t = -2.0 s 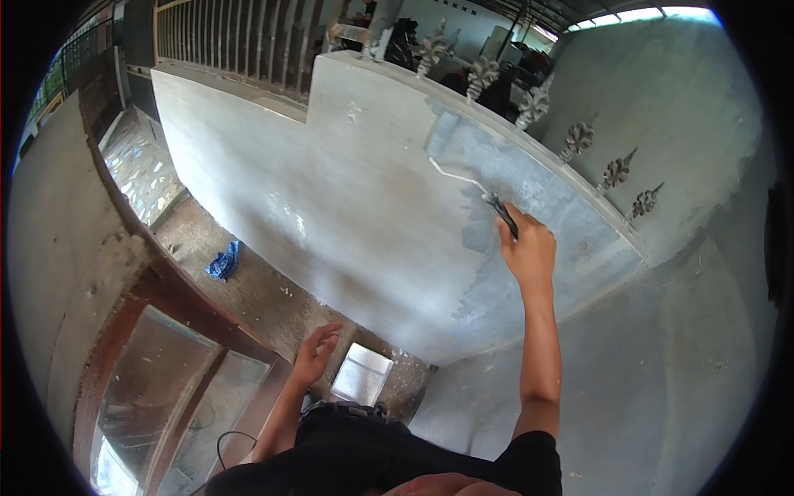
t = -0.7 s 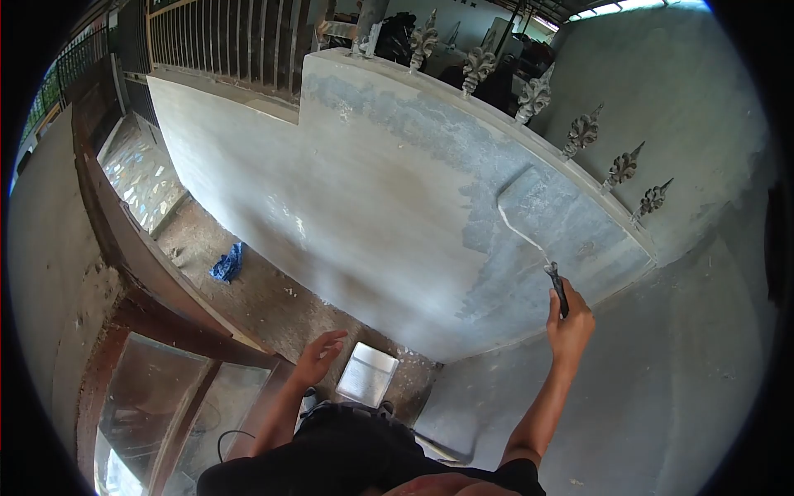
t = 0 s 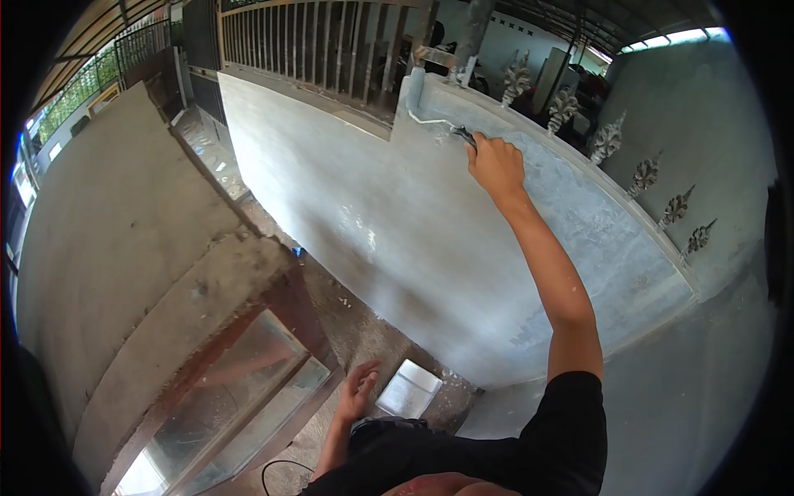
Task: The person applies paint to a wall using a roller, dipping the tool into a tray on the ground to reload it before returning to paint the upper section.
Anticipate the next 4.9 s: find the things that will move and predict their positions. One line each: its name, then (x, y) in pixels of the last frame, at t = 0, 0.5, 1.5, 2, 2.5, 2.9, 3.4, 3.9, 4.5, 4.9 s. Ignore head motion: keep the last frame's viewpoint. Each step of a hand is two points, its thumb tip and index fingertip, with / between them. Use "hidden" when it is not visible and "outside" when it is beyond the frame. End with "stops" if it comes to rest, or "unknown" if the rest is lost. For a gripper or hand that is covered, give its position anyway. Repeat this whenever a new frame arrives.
small paint roller with black handle: (444, 122) (513, 164) (482, 140) (492, 149) (584, 291) (586, 321) stops
left hand: (376, 375)/(377, 363) (380, 371)/(382, 360) (382, 368)/(385, 358) (373, 366)/(375, 356) (388, 368)/(387, 361) (371, 390)/(369, 389) (384, 381)/(382, 380) (387, 378)/(385, 377) (395, 382)/(393, 378) (393, 383)/(392, 379)
right hand: (470, 147)/(480, 142) (540, 200)/(548, 193) (507, 173)/(514, 168) (518, 183)/(526, 178) (584, 330)/(592, 326) (570, 346)/(577, 344) (572, 344)/(578, 344) (571, 346)/(576, 345) (572, 351)/(578, 348) (574, 351)/(579, 349)

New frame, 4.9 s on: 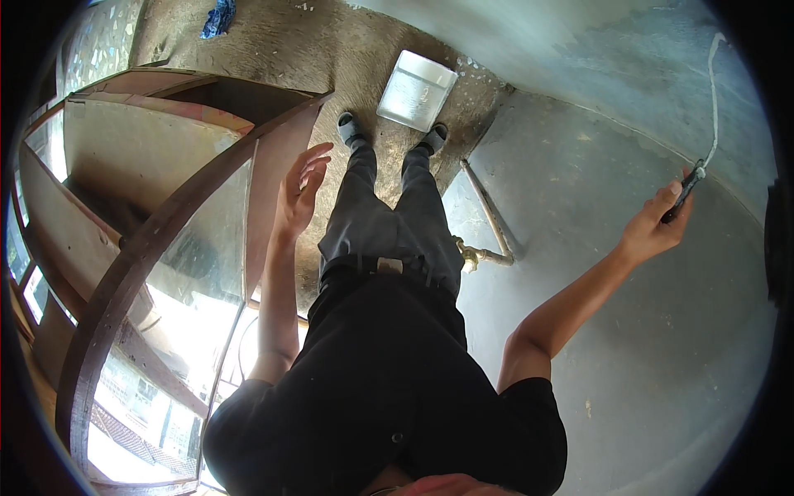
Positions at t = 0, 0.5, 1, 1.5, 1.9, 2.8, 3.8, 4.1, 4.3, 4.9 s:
small paint roller with black handle: (716, 130) (725, 127) hidden hidden hidden hidden hidden hidden hidden (752, 175)
left hand: (321, 165)/(327, 147) (317, 153)/(322, 127) (292, 172)/(297, 138) (304, 173)/(310, 138) (300, 157)/(308, 122) (283, 172)/(288, 138) (274, 173)/(278, 142) (257, 184)/(258, 156) (262, 177)/(266, 146) (318, 145)/(325, 113)
right hand: (677, 181)/(682, 171) (713, 226)/(724, 211) unknown

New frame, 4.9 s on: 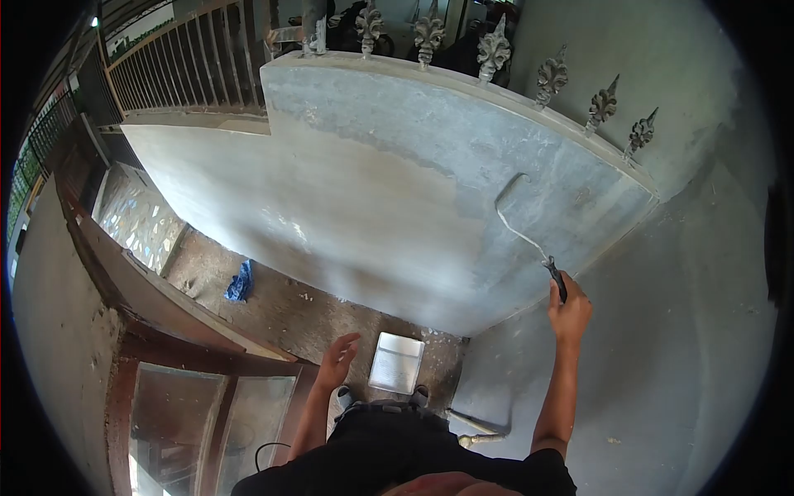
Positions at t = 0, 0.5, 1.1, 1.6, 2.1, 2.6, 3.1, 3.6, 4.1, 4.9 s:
small paint roller with black handle: (531, 243) (488, 182) (528, 272) (509, 227) (520, 241) (379, 147) (330, 126) (449, 169) (276, 112) (499, 251)
left hand: (355, 347)/(356, 335) (353, 352)/(355, 341) (366, 343)/(368, 332) (377, 341)/(379, 330) (363, 346)/(364, 334) (333, 354)/(333, 341) (325, 355)/(325, 342) (338, 341)/(339, 329) (305, 373)/(303, 360) (354, 342)/(357, 332)
right hand: (556, 282)/(562, 272) (519, 221)/(527, 213) (531, 312)/(535, 309) (529, 266)/(536, 258) (540, 282)/(545, 275) (417, 174)/(425, 166) (368, 143)/(378, 136) (491, 203)/(497, 193) (302, 123)/(314, 116) (523, 288)/(531, 282)

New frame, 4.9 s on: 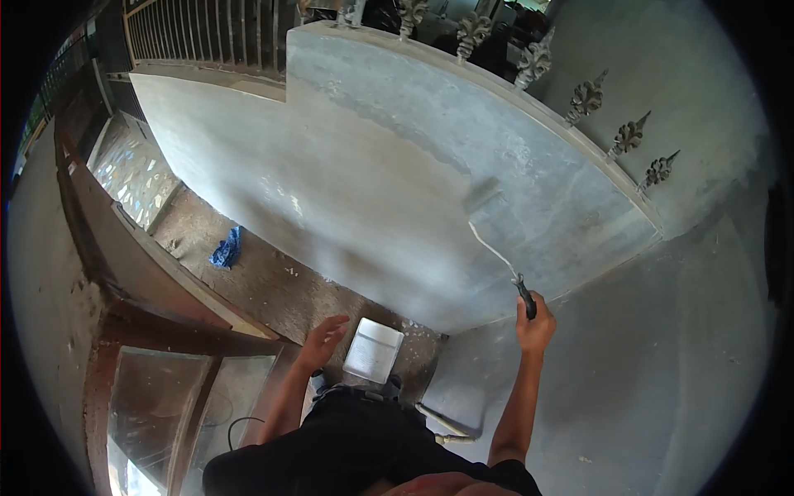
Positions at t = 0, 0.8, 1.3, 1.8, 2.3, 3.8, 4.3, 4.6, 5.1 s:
small paint roller with black handle: (502, 259) (386, 175) (524, 281) (493, 235) (410, 173) (342, 130) (511, 271) (509, 258) (322, 125)
left hand: (343, 329)/(346, 319) (309, 348)/(309, 336) (341, 334)/(342, 322) (336, 341)/(338, 329) (341, 349)/(343, 335) (318, 354)/(319, 343) (348, 339)/(350, 327) (347, 341)/(350, 328) (302, 354)/(301, 341)
right hand: (521, 299)/(529, 294) (413, 202)/(423, 199) (535, 317)/(542, 314) (512, 273)/(519, 266) (437, 205)/(446, 205) (367, 159)/(380, 156) (522, 309)/(527, 312) (524, 302)/(529, 296) (346, 149)/(357, 148)

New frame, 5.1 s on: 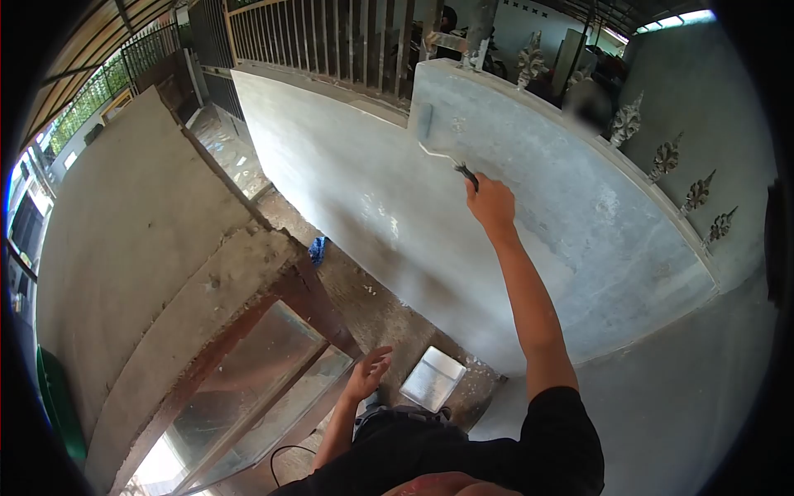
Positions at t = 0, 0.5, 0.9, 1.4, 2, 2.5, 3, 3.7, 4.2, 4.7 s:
small paint roller with black handle: (448, 156) (511, 207) (568, 267) (443, 154) (540, 238) (551, 295) (473, 186) (439, 143) (450, 154) (495, 194)
left hand: (388, 361)/(388, 349) (409, 361)/(410, 350) (431, 358)/(432, 348) (399, 364)/(401, 348) (412, 363)/(416, 350) (436, 355)/(437, 343) (395, 358)/(395, 346) (407, 343)/(408, 332) (393, 347)/(393, 336) (398, 354)/(399, 342)
right hand: (467, 181)/(477, 183) (533, 241)/(540, 236) (581, 306)/(588, 300) (463, 180)/(473, 182) (557, 276)/(564, 273) (547, 336)/(546, 335) (476, 221)/(481, 218) (454, 173)/(462, 167) (464, 186)/(469, 180) (508, 228)/(513, 221)

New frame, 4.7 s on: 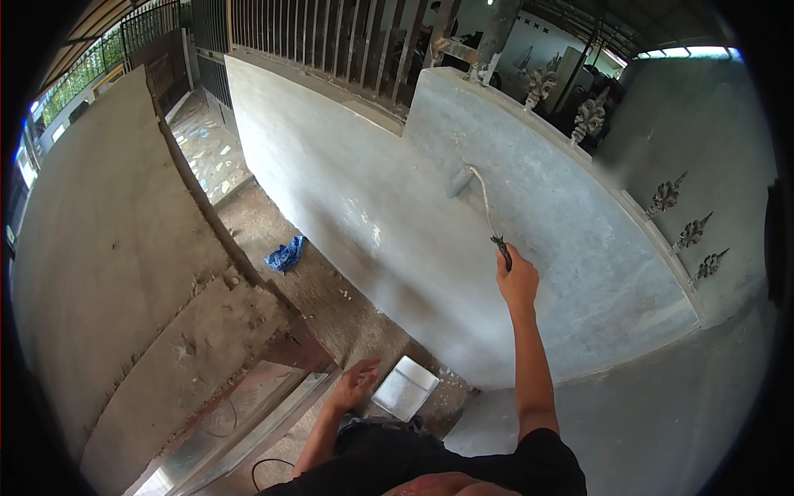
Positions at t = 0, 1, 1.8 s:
small paint roller with black handle: (489, 217) (557, 271) (533, 261)
left hand: (378, 374)/(378, 361) (403, 378)/(406, 365) (401, 382)/(402, 369)
right hand: (499, 253)/(505, 246) (567, 310)/(574, 300) (543, 297)/(549, 289)

